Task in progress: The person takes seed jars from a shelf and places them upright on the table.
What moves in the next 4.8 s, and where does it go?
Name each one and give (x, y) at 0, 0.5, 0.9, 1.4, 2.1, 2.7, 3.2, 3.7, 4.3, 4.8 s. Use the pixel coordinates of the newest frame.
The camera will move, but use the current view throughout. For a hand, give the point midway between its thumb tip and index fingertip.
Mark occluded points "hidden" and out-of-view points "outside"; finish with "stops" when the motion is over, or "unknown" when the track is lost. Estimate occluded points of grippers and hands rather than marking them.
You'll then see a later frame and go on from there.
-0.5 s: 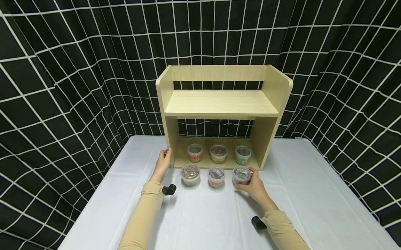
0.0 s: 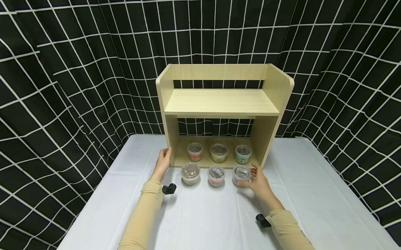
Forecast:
right hand: (249, 173) (252, 164) (253, 160) (252, 153) (251, 147) (250, 147) (250, 150) (249, 151) stops

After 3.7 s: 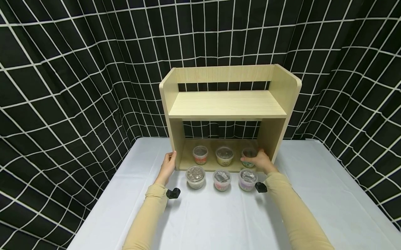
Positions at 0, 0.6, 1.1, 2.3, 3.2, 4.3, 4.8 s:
seed jar with green label: (249, 157) (249, 157) (249, 157) (252, 157) (249, 153) (230, 161) (210, 177)
right hand: (256, 154) (255, 155) (256, 156) (258, 154) (256, 151) (236, 159) (215, 175)

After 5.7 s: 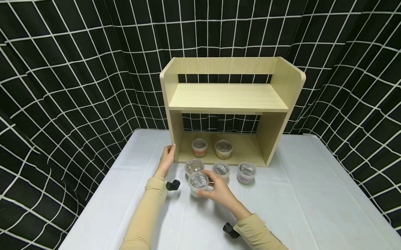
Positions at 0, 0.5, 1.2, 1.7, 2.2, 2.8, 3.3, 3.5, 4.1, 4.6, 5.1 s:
seed jar with green label: (199, 184) (195, 189) stops
right hand: (203, 182) (199, 187) (197, 188) (197, 189) (197, 189) (201, 186) (210, 173) (215, 165) (227, 152) (231, 147) (229, 145)

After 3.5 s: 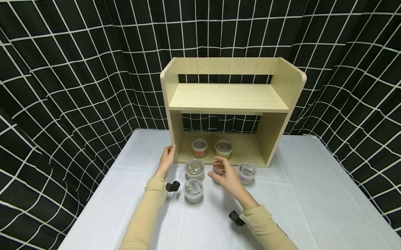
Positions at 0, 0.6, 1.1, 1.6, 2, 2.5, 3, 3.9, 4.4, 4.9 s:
right hand: (215, 165) (227, 153) (231, 147) (229, 145) (230, 145) (231, 147) (229, 147) (229, 148) (229, 150) (231, 145)

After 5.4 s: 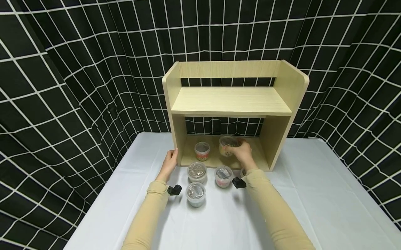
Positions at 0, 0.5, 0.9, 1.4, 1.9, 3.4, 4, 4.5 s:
wide seed jar with yellow label: (228, 146) (231, 149) (234, 153) (234, 162) (230, 173) (224, 193) stops
right hand: (234, 143) (238, 147) (243, 152) (242, 162) (240, 174) (231, 193) (232, 196) (232, 196)

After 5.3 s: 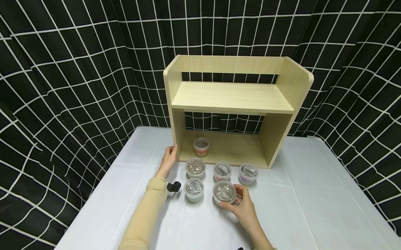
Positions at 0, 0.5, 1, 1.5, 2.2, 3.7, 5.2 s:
right hand: (231, 193) (235, 186) (234, 170) (229, 153) (215, 144) (207, 146) (205, 146)

